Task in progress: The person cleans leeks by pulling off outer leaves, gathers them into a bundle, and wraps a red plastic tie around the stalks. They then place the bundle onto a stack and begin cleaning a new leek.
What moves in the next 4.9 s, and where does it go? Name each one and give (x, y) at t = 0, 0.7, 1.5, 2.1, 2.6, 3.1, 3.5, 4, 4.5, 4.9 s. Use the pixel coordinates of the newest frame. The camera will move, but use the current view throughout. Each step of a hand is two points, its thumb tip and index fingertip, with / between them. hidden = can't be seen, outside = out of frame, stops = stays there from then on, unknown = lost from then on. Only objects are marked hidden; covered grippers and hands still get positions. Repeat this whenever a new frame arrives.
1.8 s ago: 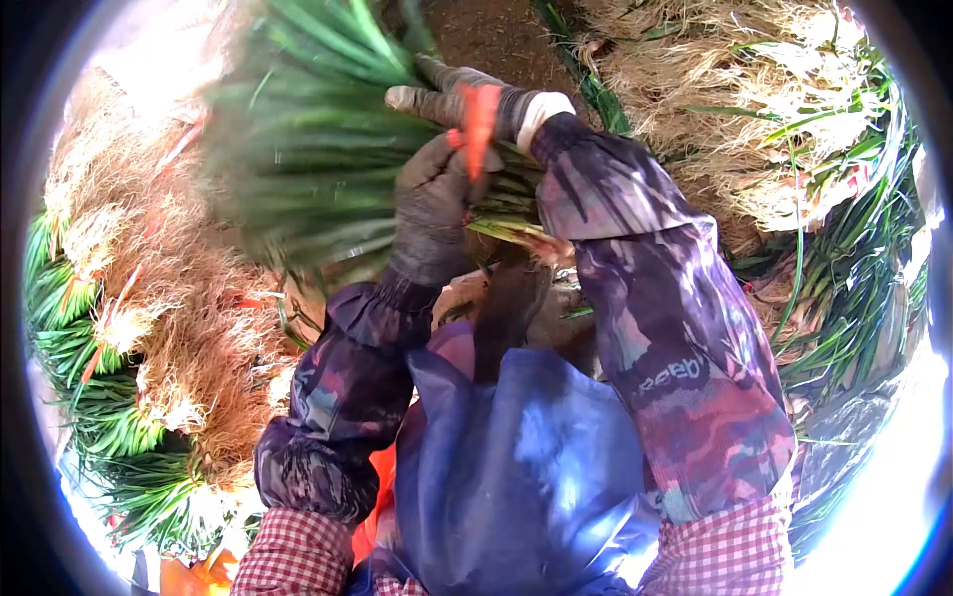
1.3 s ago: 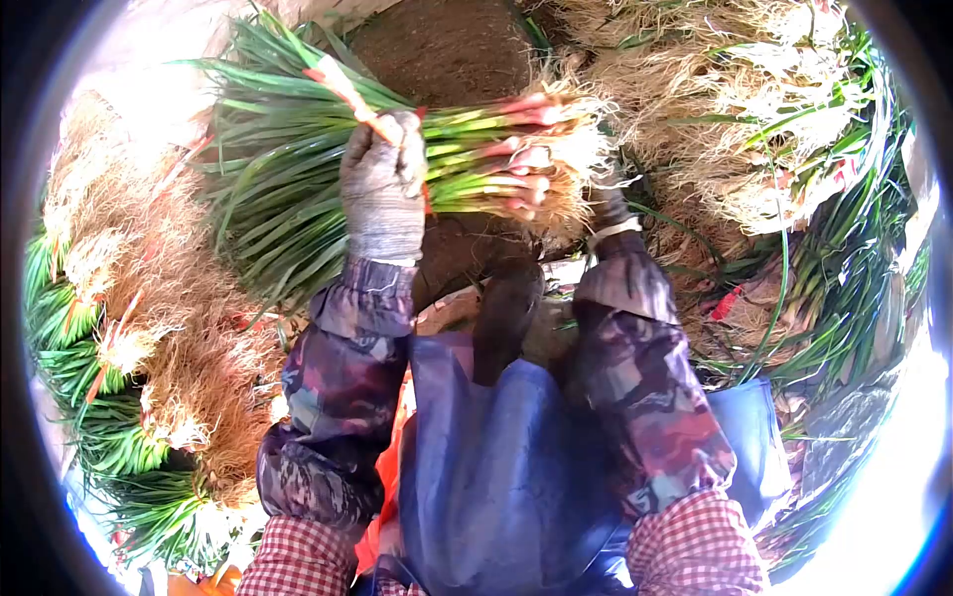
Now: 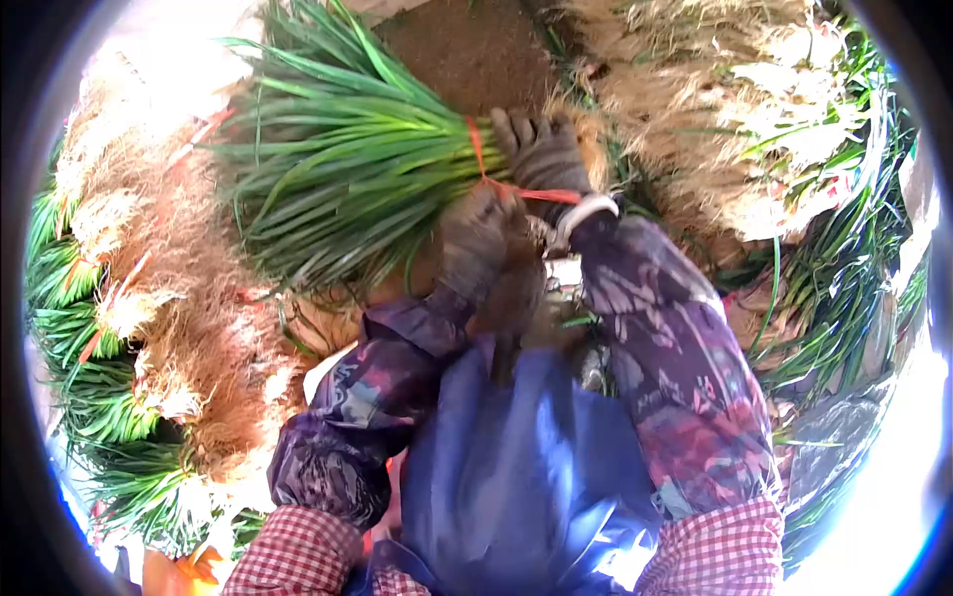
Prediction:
large bundle of leeks: (417, 156) (410, 149) (388, 167) (398, 142) (412, 134) (416, 146) (411, 136) (389, 142) (271, 163) hidden
red plastic tie: (494, 182) (458, 149) (491, 175) (475, 123) (486, 173) (490, 189) (484, 194) (490, 189) (310, 165) hidden
left hand: (506, 195)/(515, 201) (460, 199)/(425, 143) (459, 199)/(466, 144) (465, 146)/(478, 113) (481, 141)/(492, 108) (482, 154)/(491, 116) (467, 172)/(494, 111) (483, 260)/(455, 205) (354, 152)/(423, 113) (107, 323)/(190, 147)
right hand: (507, 160)/(500, 112) (448, 131)/(444, 130) (526, 73)/(505, 82) (462, 157)/(451, 157) (503, 200)/(489, 207) (448, 257)/(437, 259) (423, 310)/(420, 300) (560, 238)/(581, 209) (386, 484)/(544, 556) unknown

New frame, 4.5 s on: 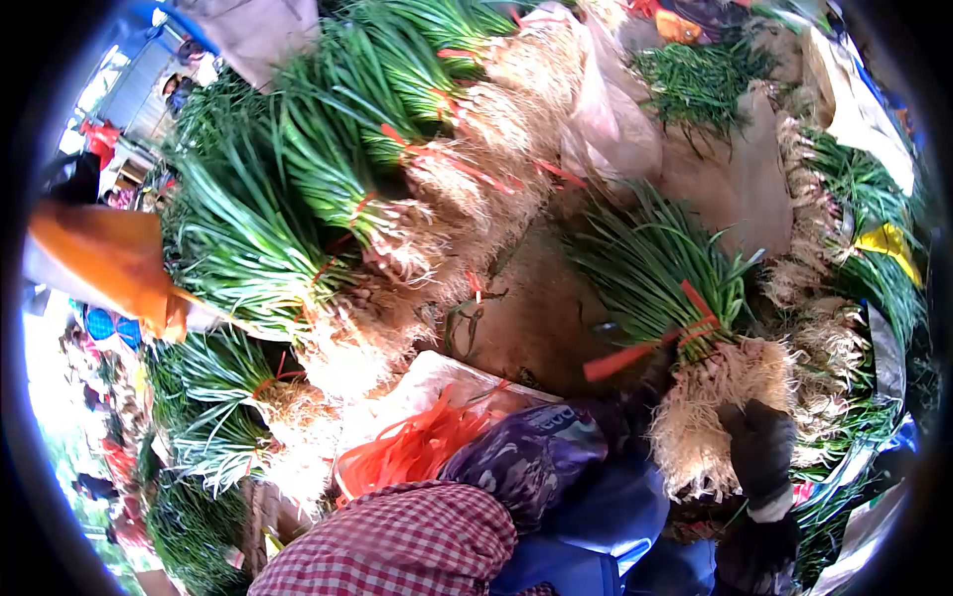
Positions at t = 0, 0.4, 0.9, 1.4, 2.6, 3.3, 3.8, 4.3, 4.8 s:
large bundle of leeks: (688, 313) (693, 326) (136, 158) (142, 221) (265, 313) (253, 326) (252, 317) (253, 319) (245, 317)
red plastic tie: (692, 328) (708, 332) (98, 141) (144, 213) (279, 314) (264, 332) (265, 321) (263, 330) (249, 320)
left hand: (669, 322)/(691, 334) (691, 307)/(720, 309) (288, 59)/(410, 21) (119, 223)/(144, 194) (223, 311)/(235, 326) (262, 331)/(244, 354) (261, 316)/(270, 320) (265, 362)/(255, 354) (257, 229)/(257, 205)
right hand: (727, 411)/(747, 432) (727, 545)/(745, 552) (639, 511)/(691, 468) (182, 325)/(197, 315) (344, 343)/(358, 335) (363, 329)/(375, 318) (350, 308)/(357, 292) (365, 298)/(366, 282) (353, 293)/(339, 263)

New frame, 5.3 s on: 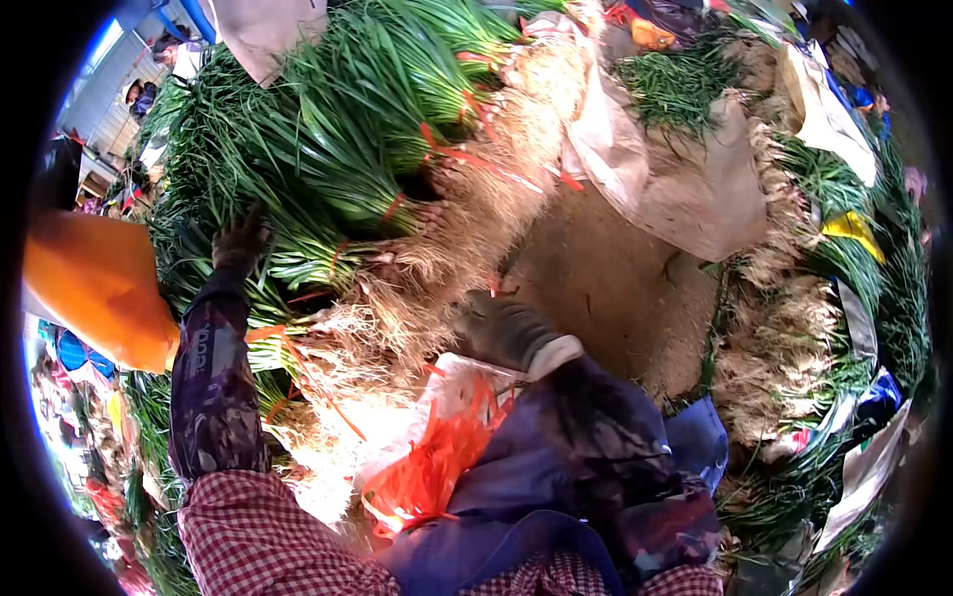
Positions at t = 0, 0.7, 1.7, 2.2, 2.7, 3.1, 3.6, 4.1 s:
red plastic tie: hidden hidden (566, 398) (658, 354) (726, 364) (674, 313) (661, 324) (713, 362)
left hand: (265, 235)/(254, 203) (477, 451)/(470, 444) (543, 400)/(530, 399) (611, 361)/(612, 364) (603, 378)/(602, 383) (555, 287)/(547, 285) (543, 309)/(545, 286) (646, 341)/(649, 330)
right hand: (459, 333)/(465, 305) (670, 394)/(667, 376) (720, 396)/(711, 387) (655, 365)/(645, 351) (784, 329)/(780, 335) (729, 340)/(725, 344) (701, 355)/(694, 359) (745, 430)/(746, 418)

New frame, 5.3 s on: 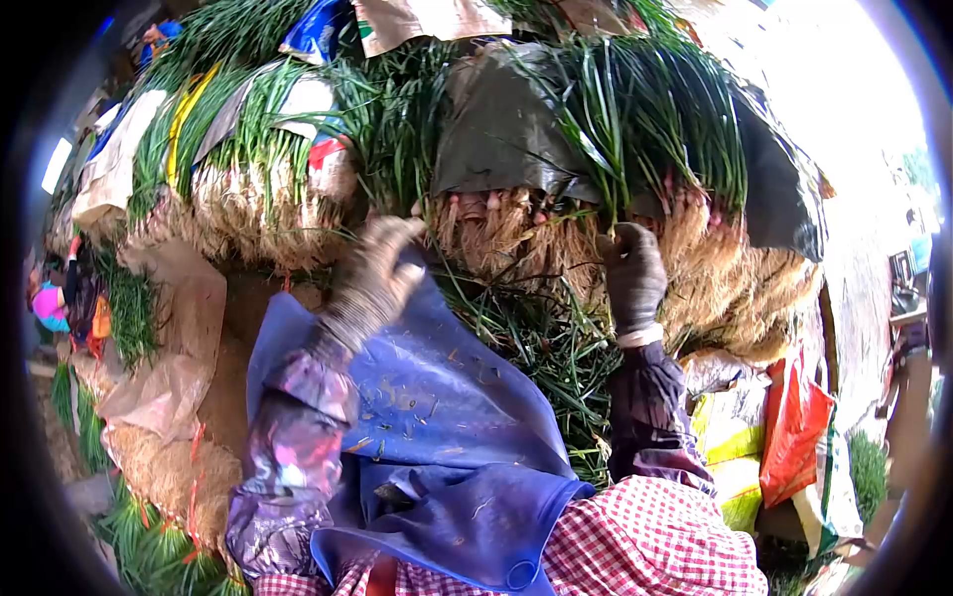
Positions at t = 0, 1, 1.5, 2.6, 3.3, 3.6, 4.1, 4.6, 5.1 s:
small bunch of leeks: (608, 171) (585, 230) (568, 280) (529, 238) (532, 261) (521, 263) (500, 265) (520, 258) (517, 220)
left hand: (414, 268)/(419, 224) (576, 265)/(582, 276) (538, 313)/(579, 335) (536, 282)/(540, 294) (546, 299)/(549, 316) (518, 296)/(548, 301) (512, 296)/(524, 308) (532, 313)/(547, 297) (562, 254)/(577, 262)
right hand: (604, 239)/(620, 232) (611, 261)/(610, 263) (584, 269)/(553, 275) (621, 259)/(632, 254) (558, 249)/(548, 255) (546, 249)/(525, 251) (591, 305)/(589, 301) (584, 308)/(582, 300) (670, 210)/(682, 223)

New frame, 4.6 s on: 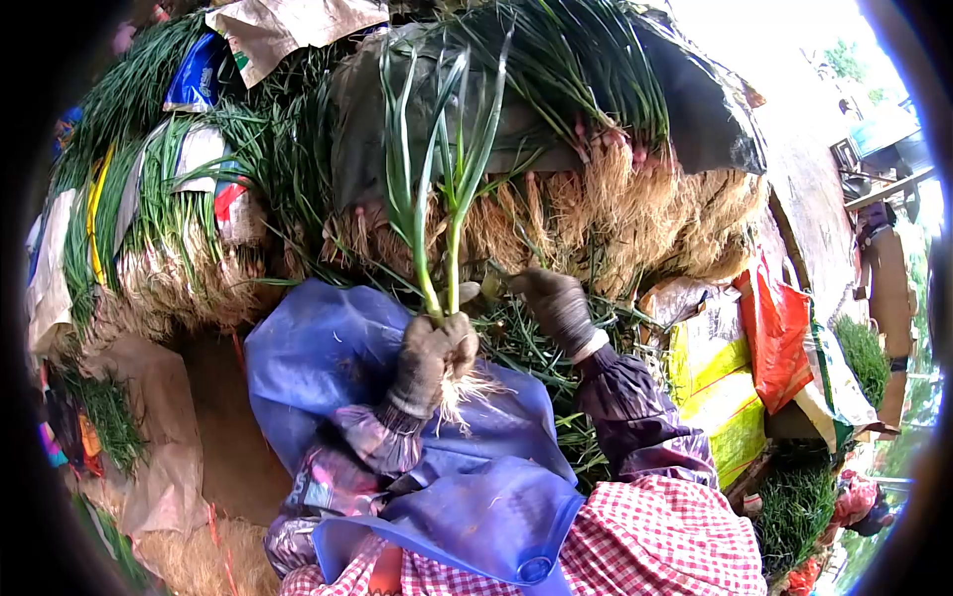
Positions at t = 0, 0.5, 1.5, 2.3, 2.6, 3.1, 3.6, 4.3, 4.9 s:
small bunch of leeks: (433, 261) (421, 220) (439, 248) (397, 223) (405, 237) (414, 246) (384, 236) (410, 242) (413, 251)
left hand: (461, 316)/(475, 292) (477, 242)/(499, 244) (464, 287)/(494, 294) (458, 243)/(478, 252) (465, 260)/(473, 266) (466, 276)/(465, 282) (457, 265)/(466, 260) (461, 265)/(466, 274) (453, 263)/(463, 276)
right hand: (521, 286)/(517, 278) (585, 163)/(602, 174) (509, 215)/(490, 223) (557, 192)/(564, 188) (516, 275)/(524, 271) (490, 309)/(493, 300) (568, 168)/(578, 140) (489, 246)/(493, 241) (476, 227)/(472, 227)

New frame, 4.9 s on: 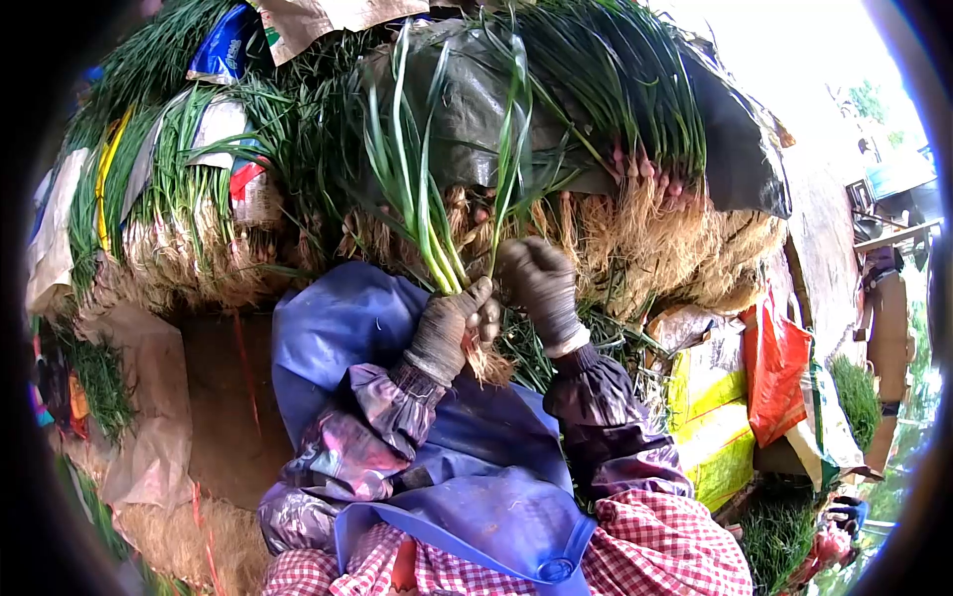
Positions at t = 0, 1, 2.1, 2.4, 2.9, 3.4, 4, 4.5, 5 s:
small bunch of leeks: (442, 261) (419, 248) (438, 250) (450, 238) (457, 243) (444, 263) (449, 277) (447, 233) (488, 201)
left hand: (482, 279)/(491, 292) (475, 275)/(482, 278) (488, 279)/(493, 274) (501, 266)/(508, 267) (515, 281)/(509, 285) (475, 277)/(491, 302) (488, 298)/(496, 327) (474, 261)/(492, 264) (530, 242)/(531, 243)
right hand: (511, 245)/(506, 243) (570, 171)/(588, 178) (619, 169)/(638, 172) (605, 186)/(622, 191) (519, 225)/(521, 226) (497, 206)/(488, 219) (513, 243)/(522, 189) (571, 236)/(590, 222) (577, 217)/(581, 186)

